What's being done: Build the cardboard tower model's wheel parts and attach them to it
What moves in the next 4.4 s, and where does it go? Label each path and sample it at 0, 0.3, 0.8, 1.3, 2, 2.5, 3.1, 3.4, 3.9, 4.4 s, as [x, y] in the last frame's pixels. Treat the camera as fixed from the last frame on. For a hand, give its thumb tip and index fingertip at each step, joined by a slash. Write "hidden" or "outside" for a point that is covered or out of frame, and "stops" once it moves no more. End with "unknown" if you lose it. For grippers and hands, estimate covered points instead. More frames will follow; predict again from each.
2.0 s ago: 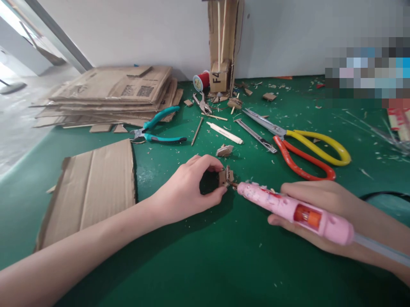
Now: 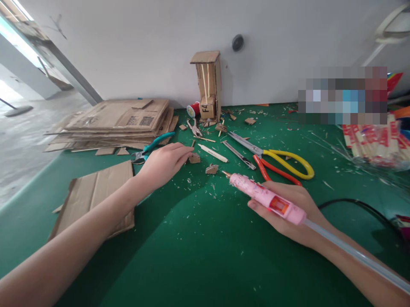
small cardboard wheel piece with stick: [194, 159] [195, 157] [195, 156] [195, 156] [198, 151] [198, 151] [198, 150] [191, 146] [194, 150] [213, 169]
left hand: [189, 155]/[194, 152] [190, 158]/[194, 148] [188, 154]/[196, 148] [193, 160]/[201, 145] [196, 159]/[195, 145] [179, 140]/[173, 146] [196, 151]/[195, 150] [184, 149]/[184, 147] [187, 154]/[188, 152] [203, 172]/[210, 172]

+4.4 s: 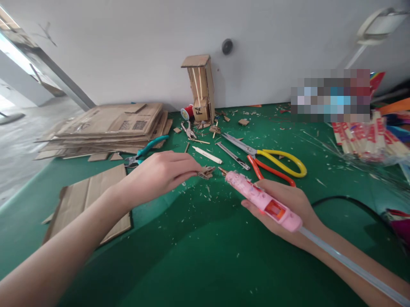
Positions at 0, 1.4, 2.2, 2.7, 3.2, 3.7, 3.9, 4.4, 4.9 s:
pink hot glue gun: [262, 200] [256, 208] [265, 207] [262, 208] [263, 203] [261, 204] [258, 206] [248, 205] [250, 204]
small cardboard wheel piece with stick: [206, 171] [211, 173] [192, 162] stops
small cardboard wheel piece with stick: [205, 171] [205, 171] [205, 171] [205, 171] [205, 171] [203, 176] [204, 178] stops
left hand: [195, 175]/[203, 174] [199, 180]/[212, 176] [184, 163]/[186, 162] [184, 161]/[185, 159] [209, 175]/[202, 162] [206, 180]/[208, 169] [207, 181]/[209, 171] stops
right hand: [247, 202]/[255, 201] [247, 209]/[246, 206] [247, 207]/[254, 203] [247, 209]/[254, 205] [246, 203]/[255, 202] [245, 207]/[256, 204] [244, 209]/[253, 205] [245, 211]/[253, 211] [246, 210]/[251, 209]

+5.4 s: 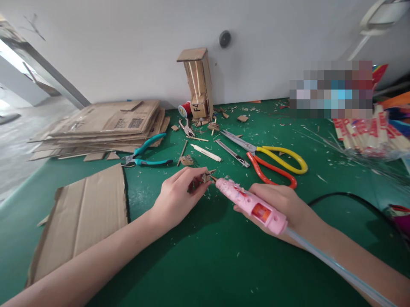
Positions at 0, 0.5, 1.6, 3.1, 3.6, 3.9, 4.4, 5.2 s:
pink hot glue gun: [250, 205] [250, 200] [254, 194] [259, 199] [257, 201] [261, 197] [263, 196] [265, 184]
small cardboard wheel piece with stick: [186, 160] [186, 160] [186, 160] [206, 172] [206, 171] [207, 173] [205, 171] [198, 162]
small cardboard wheel piece with stick: [203, 178] [203, 177] [202, 174] [184, 172] stops
left hand: [206, 181]/[207, 172] [206, 181]/[207, 171] [204, 179]/[203, 168] [206, 176]/[207, 168] [206, 175]/[207, 171] [207, 178]/[206, 173] [205, 175]/[205, 171] [194, 166]/[196, 165]
right hand: [245, 209]/[251, 208] [246, 206]/[254, 207] [243, 198]/[261, 204] [243, 202]/[263, 207] [242, 204]/[263, 209] [242, 201]/[263, 206] [243, 200]/[264, 205] [256, 190]/[265, 191]

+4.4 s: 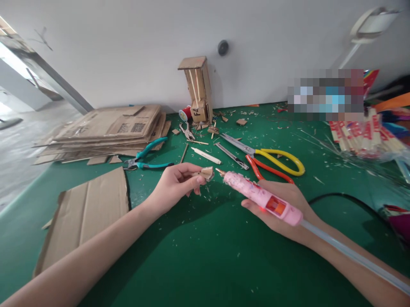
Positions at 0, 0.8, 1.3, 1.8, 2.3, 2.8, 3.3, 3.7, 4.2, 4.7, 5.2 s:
pink hot glue gun: [262, 197] [264, 186] [271, 165] [279, 153] [291, 119] [279, 130] [290, 128] [307, 124] [389, 108] stops
small cardboard wheel piece with stick: [206, 173] [199, 165] [184, 137] [30, 12] [169, 132] [162, 120] [165, 127] [158, 116] [100, 76] [86, 67] [109, 85]
cardboard tower model: [198, 91] [198, 91] [198, 91] [198, 91] [198, 91] [198, 91] [198, 91] [201, 86] [234, 33] [223, 150] [206, 114]
left hand: [206, 178]/[206, 174] [196, 169]/[197, 168] [178, 146]/[179, 122] [98, 82]/[100, 75] [169, 140]/[166, 138] [168, 126]/[164, 123] [167, 135]/[168, 119] [159, 130]/[155, 108] [104, 93]/[88, 79] [78, 77]/[65, 67] [102, 93]/[102, 88]
right hand: [242, 201]/[263, 206] [255, 191]/[263, 192] [275, 179]/[281, 176] [290, 173]/[296, 163] [305, 133]/[300, 130] [269, 117]/[273, 105] [184, 77]/[188, 33] [193, 62]/[203, 35] unknown

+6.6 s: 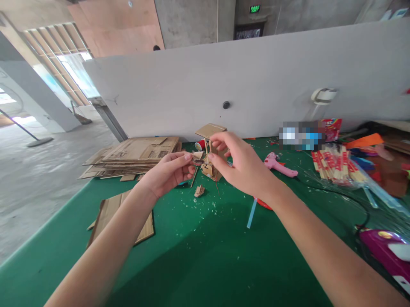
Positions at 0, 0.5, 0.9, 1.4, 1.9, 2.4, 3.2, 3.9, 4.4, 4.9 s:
small cardboard wheel piece with stick: [197, 158] [202, 165] [202, 167] [204, 173] [195, 181] [184, 195] stops
cardboard tower model: [212, 153] [212, 153] [212, 153] [212, 153] [212, 153] [215, 153] [211, 137] [213, 147] [238, 127] [233, 125]
left hand: [194, 156]/[197, 158] [198, 162]/[201, 165] [197, 164]/[200, 167] [200, 174]/[199, 172] [195, 183]/[196, 174] [185, 199]/[184, 193] [185, 178]/[182, 163] [192, 172]/[189, 173] [204, 159]/[199, 158] [197, 157]/[195, 154]
right hand: [214, 155]/[209, 142] [210, 167]/[205, 152] [211, 168]/[206, 153] [214, 171]/[209, 150] [226, 154]/[232, 139] [219, 173]/[228, 153] [212, 162]/[215, 150] [219, 168]/[223, 157] [239, 155]/[242, 146] [238, 155]/[241, 143]

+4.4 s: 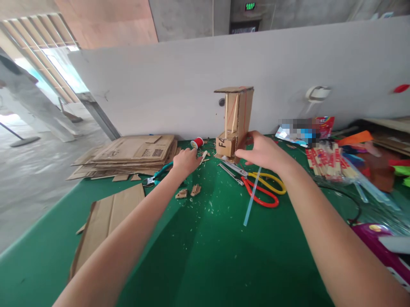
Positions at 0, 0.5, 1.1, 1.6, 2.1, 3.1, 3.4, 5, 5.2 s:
cardboard tower model: [235, 124] [230, 121] [213, 146] [214, 142] [211, 147] [199, 139] stops
small cardboard wheel piece with stick: hidden hidden hidden hidden hidden [221, 148] [220, 142] [220, 205] [219, 204]
flat pale wooden stick: [203, 156] hidden hidden hidden hidden hidden hidden [181, 163] [181, 163]
small metal pliers: [198, 153] hidden hidden hidden [184, 154] stops
red thread spool: [197, 143] [197, 143] [197, 143] [190, 143] [185, 142] stops
left hand: [200, 158]/[195, 157] [193, 156]/[190, 152] [192, 148]/[193, 143] unknown
right hand: [236, 153]/[239, 144] [234, 153]/[238, 141] [218, 169]/[221, 157] [217, 166]/[222, 153] [213, 169]/[220, 154] [223, 153]/[220, 142] [215, 146]/[218, 142] [273, 186]/[264, 181] [284, 181]/[282, 186]

